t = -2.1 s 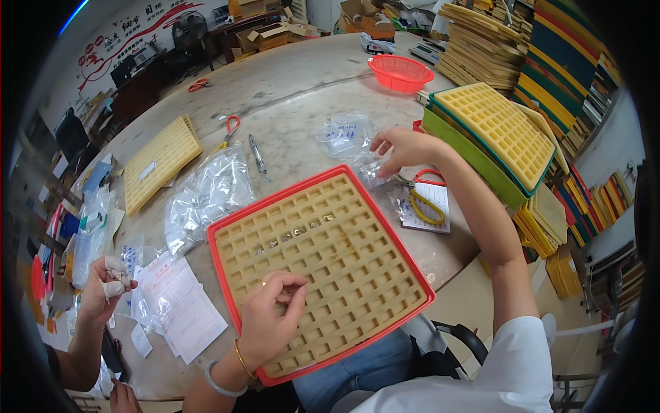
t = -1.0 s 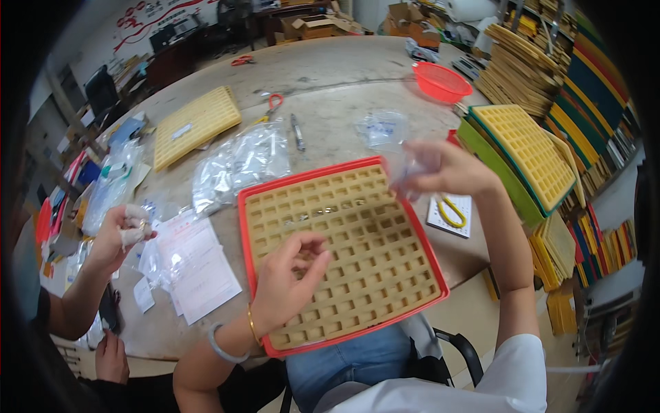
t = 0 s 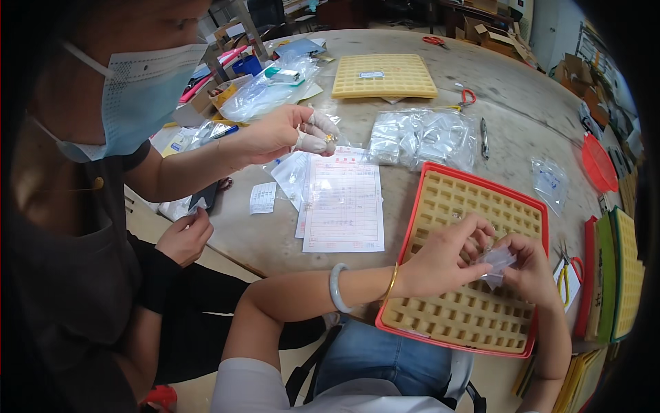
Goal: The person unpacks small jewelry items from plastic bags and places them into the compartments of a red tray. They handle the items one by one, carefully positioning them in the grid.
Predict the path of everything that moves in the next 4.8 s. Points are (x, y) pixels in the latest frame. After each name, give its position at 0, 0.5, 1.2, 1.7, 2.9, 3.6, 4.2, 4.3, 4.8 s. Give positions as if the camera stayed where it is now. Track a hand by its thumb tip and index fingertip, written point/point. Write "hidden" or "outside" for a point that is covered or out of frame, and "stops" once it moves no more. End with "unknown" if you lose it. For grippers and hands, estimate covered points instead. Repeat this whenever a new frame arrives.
small clear plastic bag: (497, 264) (493, 271) (492, 271) (491, 260) (483, 291) (462, 319) (455, 321) (452, 320) hidden
left hand: (487, 265)/(488, 247) (482, 272)/(484, 256) (483, 268)/(485, 262) (474, 255)/(478, 249) (465, 300)/(474, 286) (448, 331)/(465, 331) (451, 341)/(451, 333) (449, 339)/(449, 329) (448, 321)/(459, 316)
right hand: (494, 268)/(494, 257) (490, 267)/(499, 259) (496, 266)/(497, 257) (500, 266)/(495, 249) (483, 300)/(490, 290) (479, 342)/(488, 334) (478, 344)/(485, 333) stops

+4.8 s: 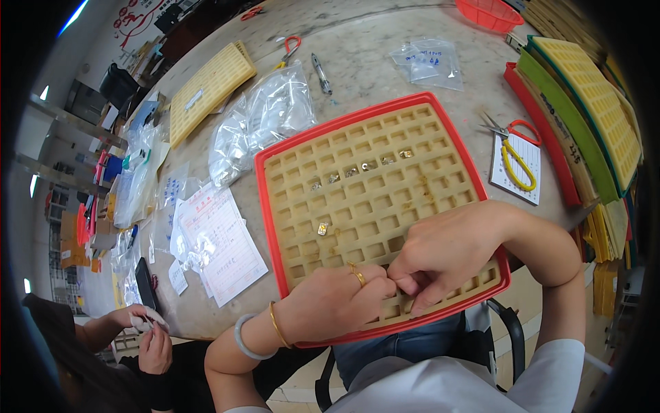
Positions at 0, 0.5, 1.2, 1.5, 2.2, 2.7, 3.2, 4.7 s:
ring with yellow stone: (323, 229) (323, 225) (346, 233) (357, 239) (357, 233) stops
left hand: (375, 302)/(384, 292) (312, 235)/(320, 219) (340, 246)/(338, 228) (349, 253)/(349, 232) (348, 245)/(343, 229) (343, 242)/(338, 227) unknown
right hand: (420, 312)/(428, 289) (418, 312)/(427, 290) (368, 228)/(367, 230) (366, 239)/(362, 242) (366, 230)/(361, 236) (368, 234)/(365, 236) stops

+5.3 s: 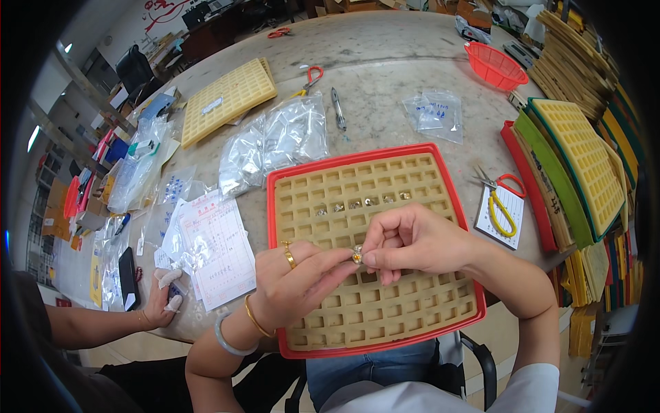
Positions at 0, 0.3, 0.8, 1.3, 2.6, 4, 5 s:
left hand: (344, 266)/(344, 254) (345, 265)/(343, 252) (346, 265)/(343, 253) (345, 253)/(347, 249) stops

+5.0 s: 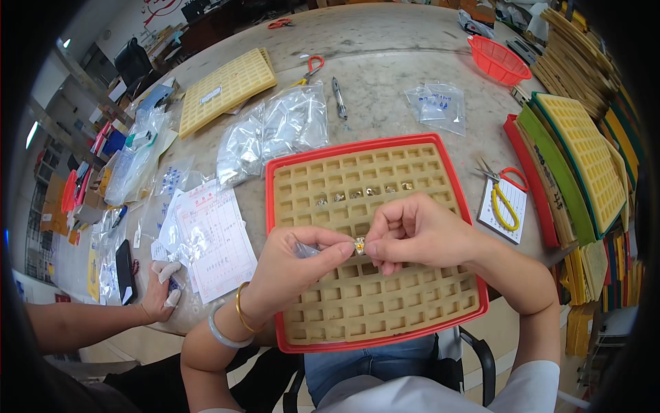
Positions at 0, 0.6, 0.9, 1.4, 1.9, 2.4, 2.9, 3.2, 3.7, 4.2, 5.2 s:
small clear plastic bag: (305, 250) (304, 249) (305, 249) (304, 249) (303, 248) (304, 249) (306, 267) stops
ring with yellow stone: (406, 186) (406, 186) (406, 186) (406, 186) (406, 186) (406, 186) (406, 186) (406, 186) (406, 186) (406, 186) (383, 219)
left hand: (348, 248)/(351, 246) (345, 243)/(348, 246) (345, 244)/(349, 247) (345, 243)/(348, 246) (346, 243)/(349, 245) (347, 245)/(347, 238) stops
right hand: (370, 250)/(373, 255) (368, 252)/(371, 256) (369, 251)/(370, 257) (368, 251)/(367, 253) (368, 250)/(368, 252) (370, 246)/(365, 249) (368, 246)/(366, 250) (370, 241)/(366, 246) (389, 201)/(384, 206) (423, 180)/(422, 176) (385, 222)/(374, 217)

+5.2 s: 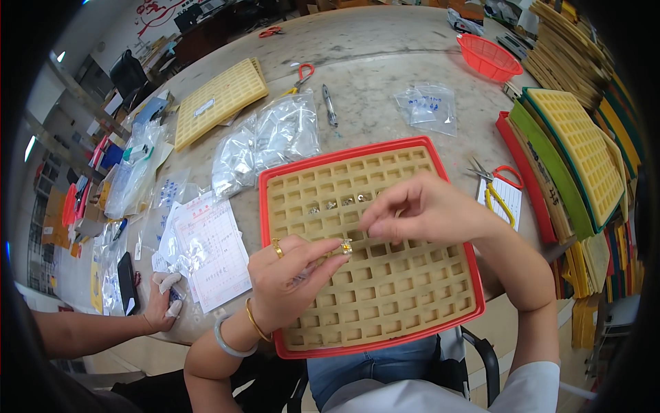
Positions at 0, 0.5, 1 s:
ring with yellow stone: (373, 225) (358, 246) (354, 245)
right hand: (375, 228)/(364, 223) (371, 244)/(353, 236) (369, 247)/(352, 233)

